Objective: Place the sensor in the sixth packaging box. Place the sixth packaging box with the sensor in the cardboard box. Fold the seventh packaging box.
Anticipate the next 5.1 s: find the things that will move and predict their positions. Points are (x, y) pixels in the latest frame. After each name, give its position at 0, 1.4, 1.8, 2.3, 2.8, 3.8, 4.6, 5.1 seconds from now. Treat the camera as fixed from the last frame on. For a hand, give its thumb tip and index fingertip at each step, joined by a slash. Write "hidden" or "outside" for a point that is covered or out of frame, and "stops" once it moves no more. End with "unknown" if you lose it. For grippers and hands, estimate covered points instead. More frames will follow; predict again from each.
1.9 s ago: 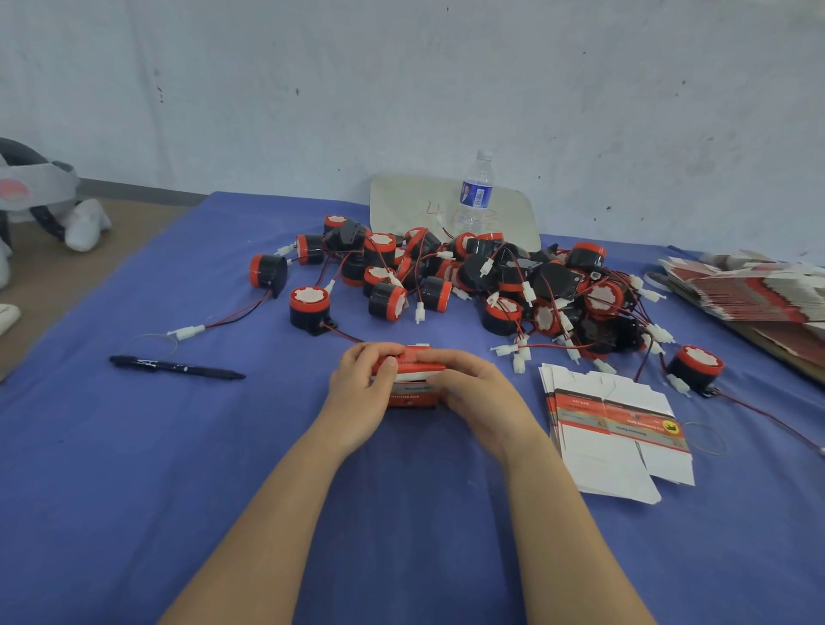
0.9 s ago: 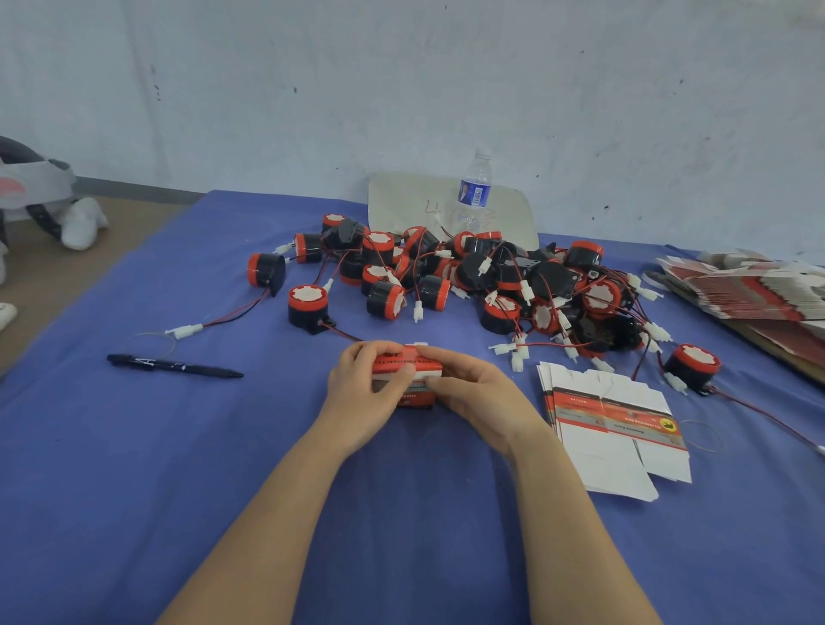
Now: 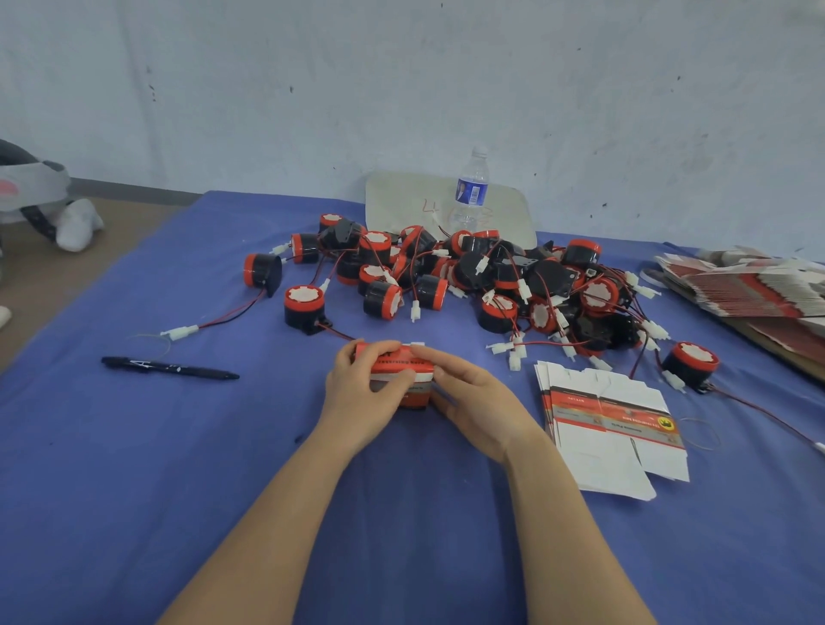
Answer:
red and white packaging box: (402, 379) (387, 375) (388, 372) (660, 304) hidden hidden hidden hidden
red and white packaging box: (614, 420) (614, 420) (614, 420) (614, 420) (614, 420) (614, 420) (611, 414) (595, 380)
left hand: (407, 369)/(403, 341) (368, 368)/(375, 353) (380, 362)/(363, 337) (634, 274)/(604, 235) outside (303, 316)/(295, 304) (583, 387)/(583, 387) (561, 369)/(552, 346)
right hand: (431, 370)/(408, 350) (417, 372)/(418, 345) (406, 366)/(423, 334) (704, 318)/(728, 272) unknown

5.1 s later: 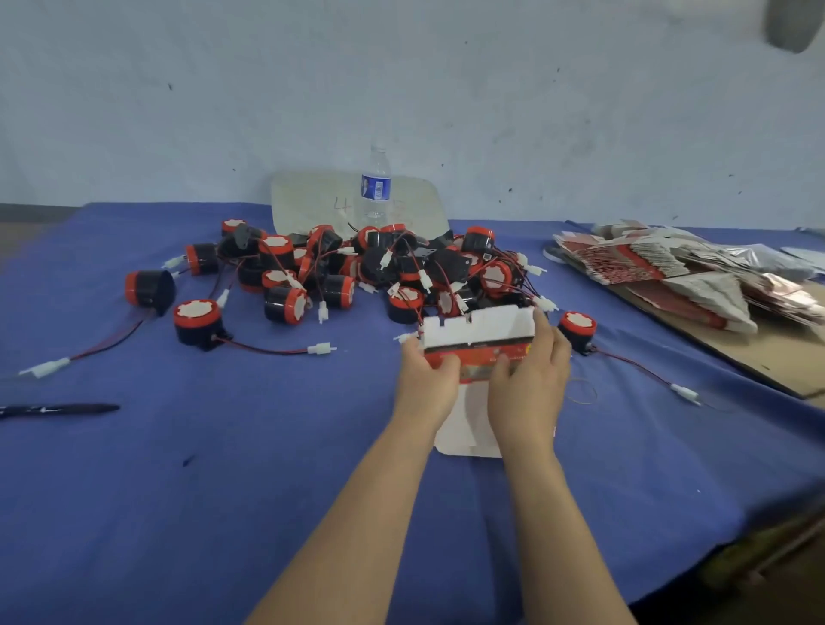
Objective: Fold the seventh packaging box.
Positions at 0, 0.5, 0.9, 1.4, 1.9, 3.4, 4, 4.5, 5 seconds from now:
red and white packaging box: (477, 360) (289, 315) (257, 340) (256, 340) (265, 353) (281, 372) (292, 343) (301, 362) (296, 364)
left hand: (450, 353)/(443, 332) (303, 316)/(239, 283) (278, 337)/(195, 299) (307, 351)/(222, 292) (255, 328)/(231, 286) (268, 328)/(265, 329) (262, 333)/(276, 301) (288, 378)/(255, 303) (273, 361)/(267, 325)
right hand: (508, 352)/(542, 309) (347, 296)/(358, 260) (303, 339)/(315, 295) (300, 325)/(308, 317) (299, 324)/(299, 296) (310, 321)/(305, 314) (331, 328)/(322, 314) (312, 342)/(335, 309) (317, 368)/(324, 320)

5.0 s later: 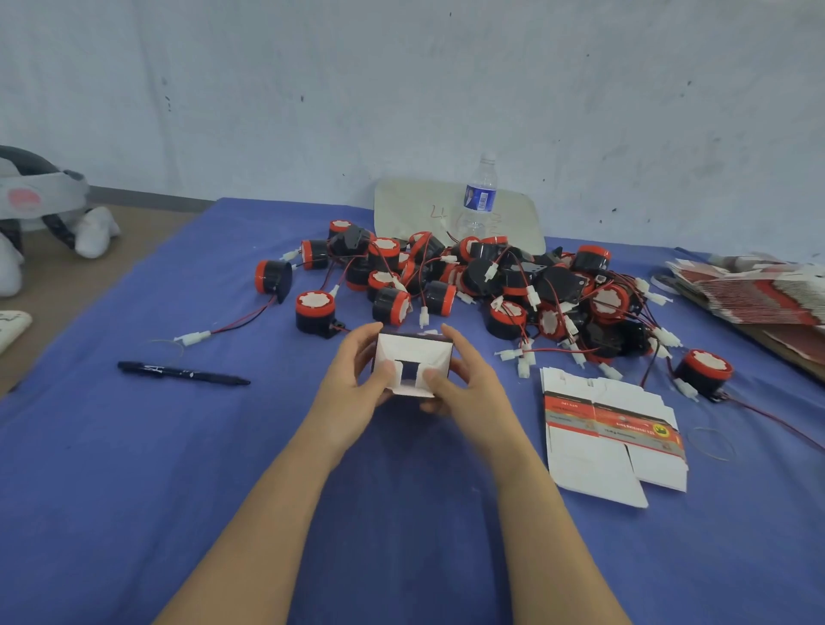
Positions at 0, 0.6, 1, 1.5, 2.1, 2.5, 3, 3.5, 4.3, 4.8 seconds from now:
red and white packaging box: (412, 366) (400, 373) (382, 362) (412, 354) (405, 361) (399, 355) (388, 329) (399, 343) (389, 381) (400, 388)
left hand: (390, 359)/(389, 324) (379, 370)/(369, 322) (361, 359)/(365, 326) (398, 350)/(398, 325) (391, 362)/(381, 322) (385, 354)/(370, 313) (407, 327)/(339, 296) (367, 322)/(406, 324) (334, 337)/(343, 323) (365, 336)/(377, 333)
right hand: (427, 372)/(437, 326) (416, 374)/(422, 334) (411, 384)/(408, 322) (416, 358)/(437, 327) (414, 362)/(432, 335) (414, 358)/(425, 327) (412, 333)/(397, 310) (369, 376)/(370, 351) (433, 364)/(415, 340) (424, 353)/(428, 392)

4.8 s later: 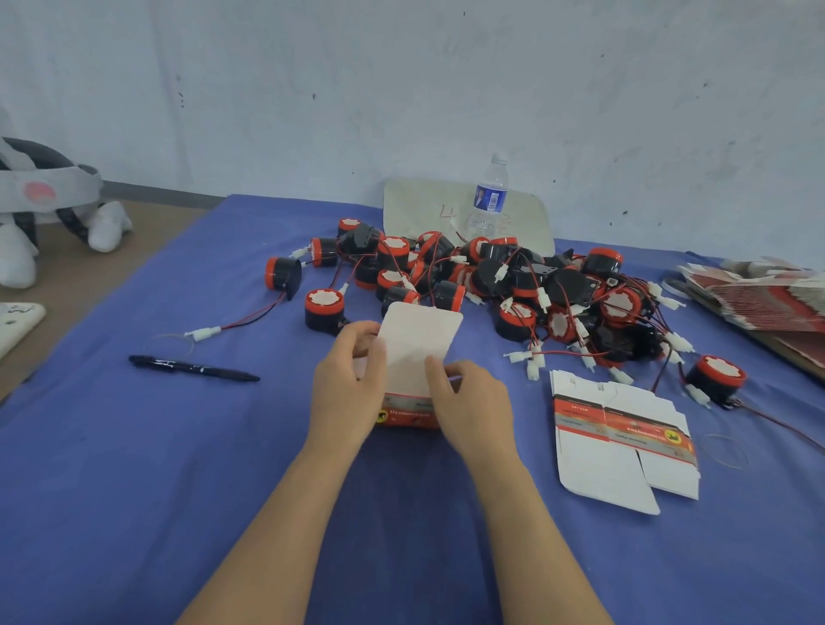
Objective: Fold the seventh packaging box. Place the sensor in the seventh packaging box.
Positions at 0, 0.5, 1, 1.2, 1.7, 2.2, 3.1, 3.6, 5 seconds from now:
red and white packaging box: (410, 388) (414, 407) (416, 407) (414, 405) (414, 405) (353, 364) (320, 332) (394, 392) (412, 390)
red and black wired sensor: (325, 309) (325, 309) (325, 309) (325, 309) (325, 309) (360, 291) (433, 252) (401, 354) (393, 381)
left hand: (376, 335)/(388, 332) (400, 328)/(407, 347) (396, 337)/(404, 325) (407, 339)/(402, 327) (377, 368)/(390, 365) (301, 352)/(312, 328) (279, 340)/(272, 309) (355, 358)/(373, 333) (406, 370)/(385, 359)
right hand: (434, 354)/(437, 393) (450, 326)/(435, 361) (444, 346)/(441, 331) (435, 344)/(432, 336) (466, 337)/(452, 316) (437, 315)/(436, 301) (424, 256)/(478, 228) (391, 367)/(396, 326) (456, 315)/(439, 306)

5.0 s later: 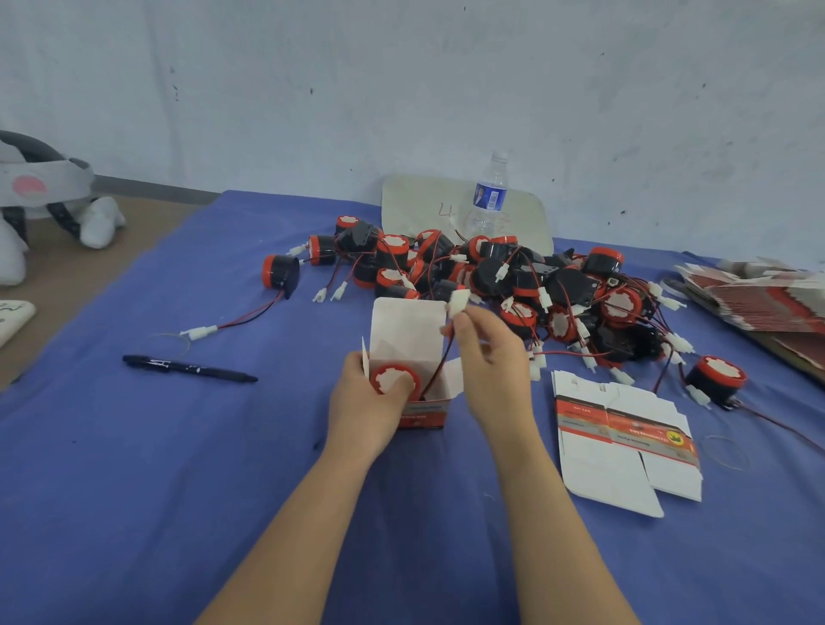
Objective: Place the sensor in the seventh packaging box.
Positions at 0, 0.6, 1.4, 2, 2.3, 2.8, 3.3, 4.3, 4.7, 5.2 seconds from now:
left hand: (407, 370)/(386, 359) (412, 366)/(383, 363) (408, 370)/(385, 367) (410, 371)/(385, 365) (412, 369)/(385, 366) (377, 345)/(407, 350) (398, 364)/(396, 346) (410, 377)/(417, 358) (394, 383)/(416, 360) (393, 382)/(420, 363)
right hand: (458, 315)/(442, 305) (430, 356)/(431, 360) (451, 362)/(429, 355) (446, 368)/(449, 353) (451, 364)/(444, 379) (437, 368)/(431, 372) (431, 371)/(428, 358) (422, 384)/(418, 361) (428, 391)/(425, 374) (430, 396)/(428, 380)

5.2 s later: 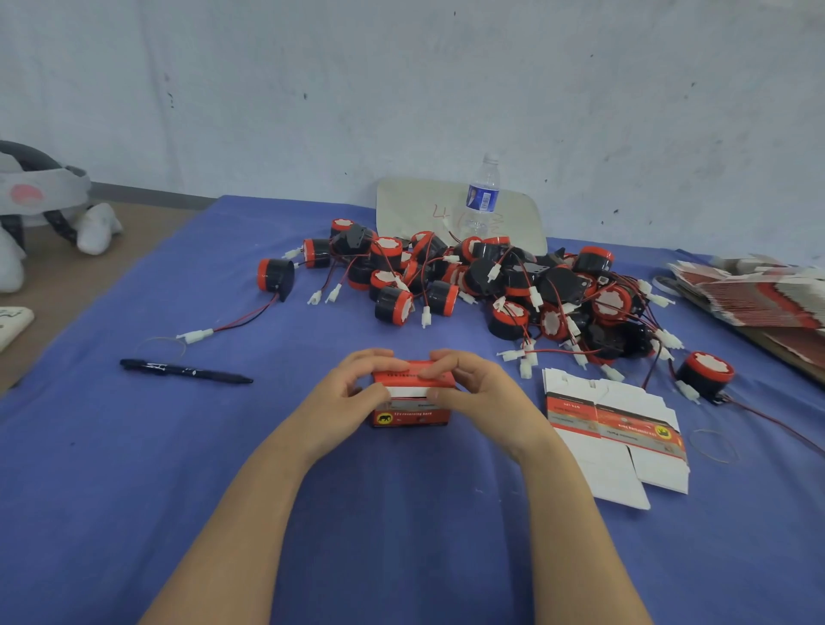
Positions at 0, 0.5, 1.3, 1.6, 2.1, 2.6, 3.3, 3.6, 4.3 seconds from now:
red and white packaging box: (412, 394) (415, 393) (413, 390) (412, 392) (410, 395) (410, 391) (399, 356) (419, 370) (420, 384)
left hand: (385, 381)/(411, 362) (393, 383)/(416, 360) (404, 382)/(372, 332) (389, 398)/(381, 343) (376, 362)/(392, 348) (371, 347)/(394, 370) (386, 333)/(385, 311) (408, 341)/(408, 306) (432, 356)/(440, 347)
right hand: (422, 395)/(419, 379) (430, 388)/(428, 374) (397, 364)/(414, 348) (399, 366)/(409, 351) (398, 375)/(400, 356) (403, 395)/(396, 343) (420, 331)/(406, 309) (443, 329)/(426, 324) (445, 336)/(424, 330)

